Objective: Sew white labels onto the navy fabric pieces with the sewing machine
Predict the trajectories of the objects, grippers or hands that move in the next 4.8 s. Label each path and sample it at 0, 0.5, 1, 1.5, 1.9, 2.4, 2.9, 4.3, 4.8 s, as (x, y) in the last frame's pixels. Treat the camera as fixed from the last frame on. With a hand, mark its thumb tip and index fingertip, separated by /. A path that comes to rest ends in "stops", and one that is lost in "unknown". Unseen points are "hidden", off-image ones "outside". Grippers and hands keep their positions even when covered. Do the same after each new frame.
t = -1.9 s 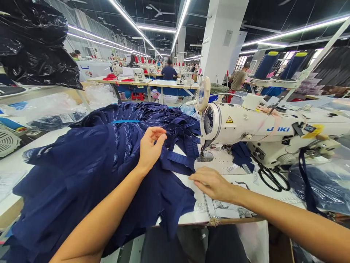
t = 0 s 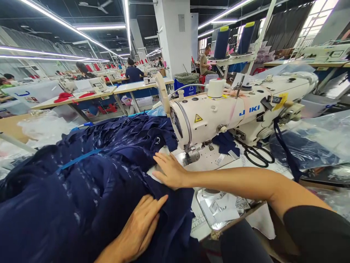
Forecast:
navy fabric piece with straps: (170, 208) (172, 218) (184, 209) (185, 185) (190, 184) (193, 183) (194, 184) (196, 239) (196, 239)
white label: hidden hidden hidden (221, 156) (222, 155) (247, 152) (247, 150) (210, 169) (218, 169)
left hand: (154, 211)/(169, 195) (154, 222)/(166, 215) (177, 174)/(180, 175) (190, 166)/(187, 170) (192, 165)/(188, 175) (195, 165)/(187, 176) (195, 166)/(187, 176) (206, 176)/(206, 176) (215, 190)/(215, 183)
right hand: (152, 170)/(152, 156) (163, 174)/(159, 161) (200, 162)/(203, 165) (228, 152)/(227, 155) (225, 150)/(226, 151) (253, 153)/(252, 155) (252, 157)/(251, 161) (218, 160)/(219, 164) (227, 153)/(226, 158)

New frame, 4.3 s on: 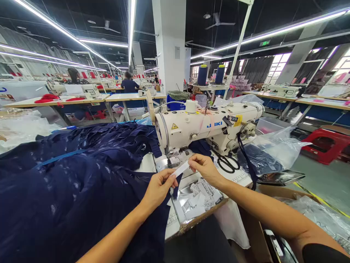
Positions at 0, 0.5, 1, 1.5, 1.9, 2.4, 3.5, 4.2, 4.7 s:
white label: (182, 169) (187, 168) (178, 181) (177, 191) (180, 187) (176, 180) (179, 182) (177, 180) (177, 173)
left hand: (177, 175)/(179, 176) (181, 183)/(183, 179) (176, 180)/(178, 184) (178, 182)/(176, 190) (177, 184)/(175, 191) (181, 182)/(180, 176) (179, 183)/(177, 192) (177, 181)/(176, 189) (178, 174)/(176, 180)
right hand: (188, 162)/(190, 166) (196, 156)/(197, 162) (182, 175)/(183, 179) (177, 181)/(179, 186) (177, 182)/(181, 186) (180, 175)/(182, 180) (184, 175)/(185, 179) (191, 166)/(189, 171) (187, 167)/(187, 170)

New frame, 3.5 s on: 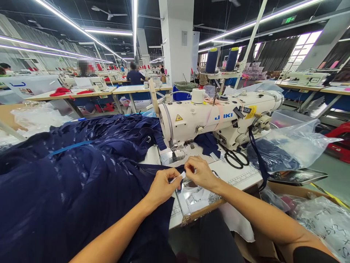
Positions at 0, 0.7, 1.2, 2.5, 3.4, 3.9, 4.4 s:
white label: (182, 176) (180, 174) (180, 167) stops
left hand: (183, 177)/(181, 185) (181, 175)/(179, 183) (182, 168)/(180, 173) (179, 164)/(181, 165) (178, 166)/(182, 160) stops
right hand: (188, 169)/(189, 173) (195, 160)/(193, 165) (191, 161)/(191, 163) (186, 173)/(188, 178) (183, 164)/(183, 165) stops

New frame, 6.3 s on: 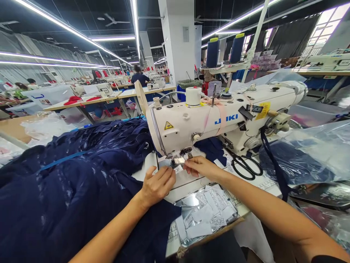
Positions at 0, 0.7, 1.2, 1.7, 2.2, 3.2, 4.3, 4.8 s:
navy fabric piece with straps: (161, 216) (161, 216) (161, 216) (156, 230) (154, 232) (147, 226) (142, 214) (155, 186)
white label: (179, 169) (179, 171) (178, 171) (191, 160) (187, 166) (164, 190) (144, 185) hidden
left hand: (170, 175)/(176, 176) (178, 175)/(178, 167) (174, 173)/(175, 170) (164, 210)/(171, 202) (166, 199)/(168, 198) (168, 196)/(167, 198) (146, 187)/(146, 184) (174, 174)/(175, 177)
right hand: (182, 162)/(184, 170) (181, 169)/(183, 173) (183, 168)/(185, 170) (192, 159)/(196, 162) (188, 168)/(190, 172) (166, 188)/(170, 191) (184, 181)/(184, 173) (216, 153)/(212, 153)

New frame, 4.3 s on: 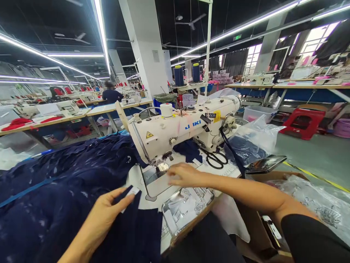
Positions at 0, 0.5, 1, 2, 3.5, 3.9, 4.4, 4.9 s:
navy fabric piece with straps: (134, 216) (143, 194) (145, 200) (146, 199) (148, 193) (149, 191) (147, 189) (149, 188)
left hand: (135, 192)/(135, 191) (160, 179)/(161, 184) (159, 185)/(161, 189) (160, 183)/(162, 182) (153, 194)/(160, 182) (153, 192)/(161, 182) (156, 189)/(162, 179) (157, 187)/(162, 178)
right hand: (170, 182)/(169, 176) (193, 154)/(191, 155) (166, 173)/(165, 171) (166, 177)/(169, 180) (169, 176)/(163, 180) (171, 180)/(164, 180) (169, 175)/(162, 176) (170, 173)/(161, 175)

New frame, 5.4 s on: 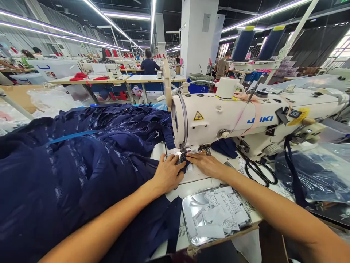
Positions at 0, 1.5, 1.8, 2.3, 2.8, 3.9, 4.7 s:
navy fabric piece with straps: (171, 171) (170, 168) (169, 169) (170, 168) (171, 168) (173, 165) (171, 163)
left hand: (182, 170)/(186, 163) (175, 166)/(180, 158) (178, 165)/(181, 158) (180, 161)/(182, 162) (182, 167)/(186, 166) (176, 166)/(184, 167) (173, 163)/(181, 160)
right hand: (197, 162)/(185, 159) (186, 166)/(185, 161) (187, 165)/(186, 165) (190, 163)/(188, 166) (189, 163)/(188, 165) (193, 167)/(186, 167) (191, 167)/(185, 160)

